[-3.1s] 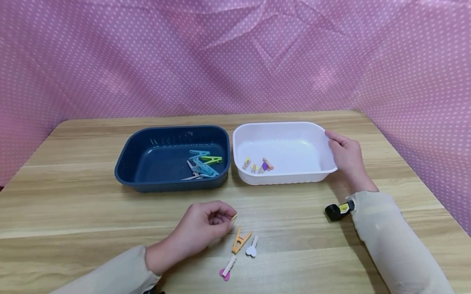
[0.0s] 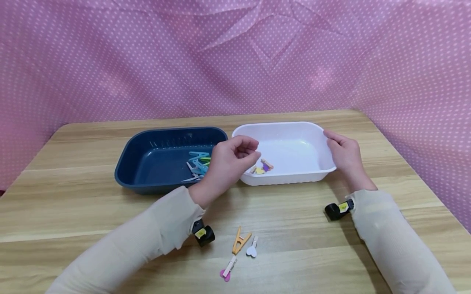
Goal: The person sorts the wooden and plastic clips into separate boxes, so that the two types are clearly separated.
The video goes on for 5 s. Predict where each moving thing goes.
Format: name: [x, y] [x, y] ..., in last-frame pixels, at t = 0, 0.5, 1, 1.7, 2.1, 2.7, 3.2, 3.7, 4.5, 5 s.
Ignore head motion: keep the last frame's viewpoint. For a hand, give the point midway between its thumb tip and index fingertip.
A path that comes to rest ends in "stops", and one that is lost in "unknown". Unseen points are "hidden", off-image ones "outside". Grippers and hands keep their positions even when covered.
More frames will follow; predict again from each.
left hand: [256, 150] [255, 155] [248, 174] [234, 200] [230, 212] [231, 234] [234, 250] [233, 259] [233, 268] [231, 266]

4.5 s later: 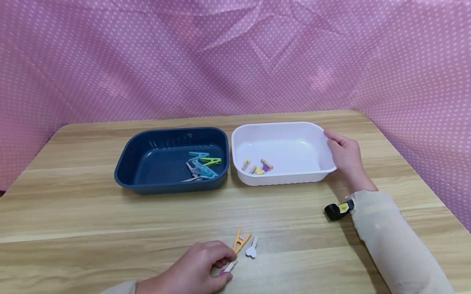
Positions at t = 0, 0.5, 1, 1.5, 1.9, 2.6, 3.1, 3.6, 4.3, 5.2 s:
wooden clip with pink heart: [229, 269] [230, 265] [231, 262] [234, 258] [235, 247] [242, 231] [249, 208] [254, 181] [254, 159] hidden
left hand: [233, 269] [231, 267] [230, 263] [234, 259] [236, 246] [239, 230] [247, 208] [251, 184] [251, 161] [250, 170]

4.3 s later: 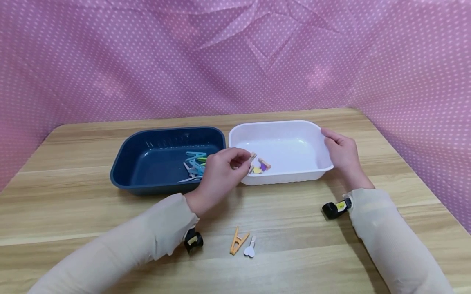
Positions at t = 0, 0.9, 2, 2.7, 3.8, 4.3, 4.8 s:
wooden clip with white heart: [250, 247] [250, 247] [250, 247] [251, 244] [251, 243] [255, 234] [259, 220]
left hand: [248, 160] [247, 169] [259, 229] [256, 245] [256, 245] [260, 235] [261, 221]

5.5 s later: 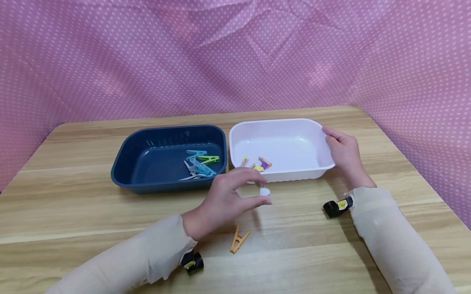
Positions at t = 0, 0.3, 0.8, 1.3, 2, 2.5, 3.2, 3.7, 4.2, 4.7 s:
wooden clip with white heart: [263, 189] [263, 179] [254, 160] [250, 153] [245, 167] stops
left hand: [266, 192] [265, 181] [258, 160] [252, 151] [188, 123] [107, 139] [109, 155] [112, 156] stops
right hand: [323, 130] [323, 130] [323, 130] [322, 131] [329, 124] [300, 119] [235, 202] [233, 238] stops

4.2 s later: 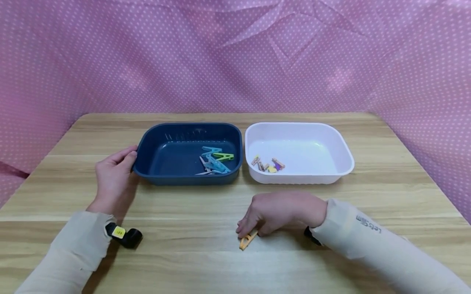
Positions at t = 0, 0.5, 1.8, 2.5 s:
orange plastic clip: [248, 238] [243, 232] [233, 167] [226, 148]
right hand: [245, 235] [242, 234] [227, 174] [216, 150]

